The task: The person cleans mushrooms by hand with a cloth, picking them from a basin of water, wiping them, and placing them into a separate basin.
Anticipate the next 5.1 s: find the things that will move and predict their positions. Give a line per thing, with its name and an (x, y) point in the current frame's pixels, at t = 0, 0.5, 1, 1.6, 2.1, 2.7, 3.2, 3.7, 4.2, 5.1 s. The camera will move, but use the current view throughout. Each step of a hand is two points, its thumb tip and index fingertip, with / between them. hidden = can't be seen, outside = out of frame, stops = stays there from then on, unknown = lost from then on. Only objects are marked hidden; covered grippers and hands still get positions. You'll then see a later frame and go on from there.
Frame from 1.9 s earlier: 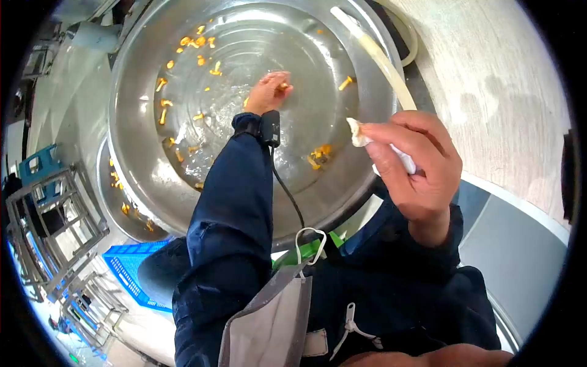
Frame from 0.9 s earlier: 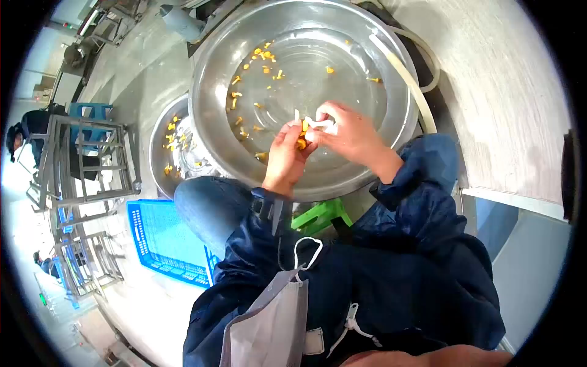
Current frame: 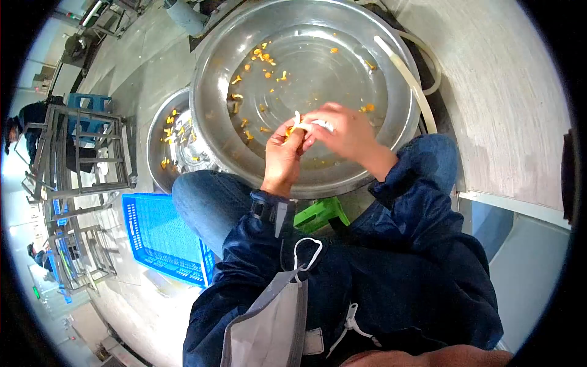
white cloth: (316, 126) (320, 122) (339, 123) (429, 86) (434, 89) (320, 125) (308, 127) (340, 97) (314, 124) (298, 122)
handful of yellow mushrooms: (293, 127) (297, 122) (178, 113) hidden hidden hidden hidden hidden hidden hidden
handful of yellow mushrooms: hidden hidden hidden hidden (367, 134) (301, 131) (298, 124) (295, 118) (303, 140) (283, 135)
left hand: (299, 127)/(303, 118) (304, 125)/(308, 115) (177, 109)/(182, 107) (256, 63)/(258, 58) (368, 132)/(369, 129) (312, 134)/(308, 120) (306, 135)/(302, 126) (301, 123)/(293, 109) (300, 132)/(303, 133) (286, 131)/(289, 129)
right hand: (313, 123)/(310, 117) (314, 122)/(313, 114) (326, 115)/(328, 111) (430, 65)/(429, 57) (428, 86)/(430, 76) (316, 126)/(315, 120) (304, 121)/(304, 117) (330, 94)/(330, 92) (312, 123)/(312, 122) (294, 125)/(295, 117)

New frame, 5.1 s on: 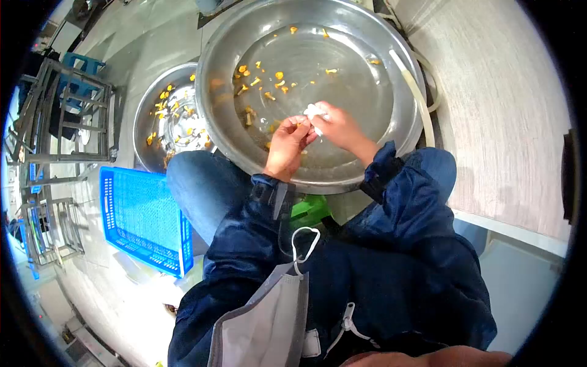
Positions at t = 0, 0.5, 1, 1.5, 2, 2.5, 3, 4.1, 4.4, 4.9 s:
white cloth: (315, 114) (302, 115) (293, 117) (306, 121) (323, 127) (318, 127) (321, 126) (330, 118) (333, 114) (336, 111)
handful of yellow mushrooms: (299, 124) hidden hidden hidden (308, 129) (298, 138) (307, 133) (303, 133) (306, 132) (308, 144)
left hand: (303, 120)/(306, 118) (296, 136)/(300, 135) (303, 126)/(306, 124) (263, 131)/(258, 128) (312, 134)/(310, 118) (311, 139)/(310, 121) (304, 134)/(308, 127) (300, 130)/(301, 119) (304, 130)/(308, 122) (307, 136)/(312, 131)
right hand: (312, 116)/(311, 108) (335, 118)/(339, 112) (296, 116)/(298, 116) (284, 143)/(284, 139) (319, 113)/(317, 109) (317, 128)/(318, 115) (319, 129)/(315, 117) (328, 120)/(326, 105) (330, 119)/(327, 98) (326, 119)/(322, 103)

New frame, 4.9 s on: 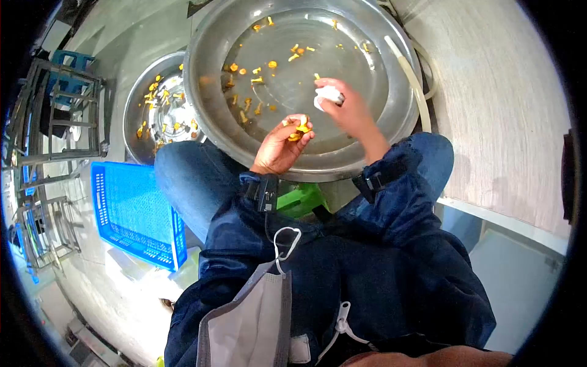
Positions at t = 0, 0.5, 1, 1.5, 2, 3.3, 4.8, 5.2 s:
white cloth: (328, 96) (328, 101) (303, 114) (283, 125) (311, 96) (322, 98) (322, 108) (322, 110)
handful of yellow mushrooms: (299, 130) (278, 116) (278, 104) (260, 124) (291, 114) (296, 120) stops
left hand: (297, 122)/(303, 118) (272, 112)/(280, 97) (276, 101)/(282, 92) (249, 114)/(252, 114) (284, 107)/(292, 106) (308, 118)/(305, 112) (307, 121)/(299, 102) (306, 120)/(298, 103)
right hand: (318, 104)/(314, 87) (326, 97)/(320, 93) (288, 121)/(279, 110) (283, 128)/(281, 128) (303, 102)/(305, 90) (315, 103)/(314, 90) (318, 111)/(318, 102) (316, 116)/(315, 109)

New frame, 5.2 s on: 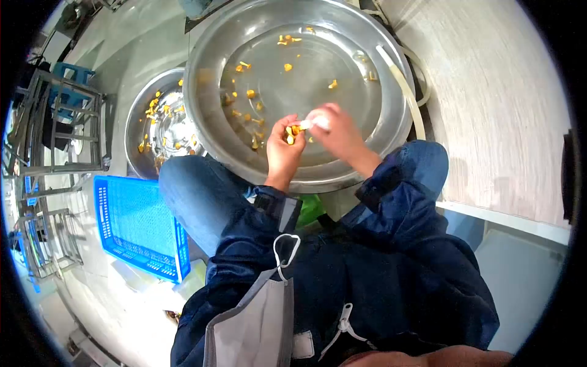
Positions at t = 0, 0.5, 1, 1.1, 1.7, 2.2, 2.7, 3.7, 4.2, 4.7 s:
white cloth: (317, 122) (322, 129) (319, 128) (320, 125) (326, 119) (318, 128) (330, 117) (344, 115) (373, 81) (368, 84)
left hand: (303, 132)/(295, 116) (306, 132)/(298, 113) (301, 130)/(301, 125) (302, 130)/(301, 125) (308, 133)/(302, 125) (301, 130)/(300, 125) (291, 124)/(298, 122) (292, 124)/(298, 125) (298, 127)/(297, 127) (161, 117)/(159, 121)
right hand: (312, 128)/(311, 121) (310, 126)/(311, 120) (310, 128)/(310, 120) (312, 124)/(312, 120) (317, 119)/(317, 116) (313, 124)/(315, 119) (322, 118)/(319, 109) (334, 113)/(333, 109) (361, 78)/(360, 74) (358, 84)/(356, 78)

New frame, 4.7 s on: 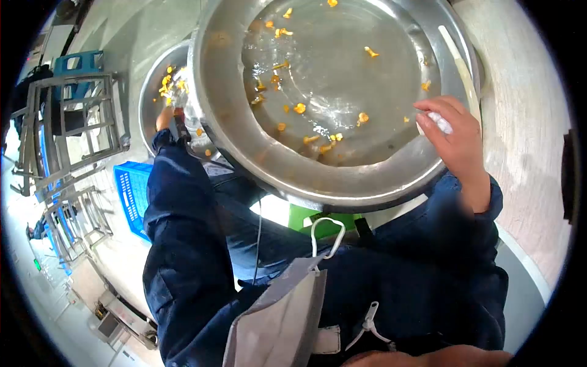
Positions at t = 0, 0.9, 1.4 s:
white cloth: (437, 122) (451, 135) (391, 156)
left hand: (174, 101)/(172, 105) (381, 113)/(383, 104) (365, 162)/(365, 131)
right hand: (424, 118)/(423, 107) (442, 135)/(442, 122) (383, 159)/(381, 148)

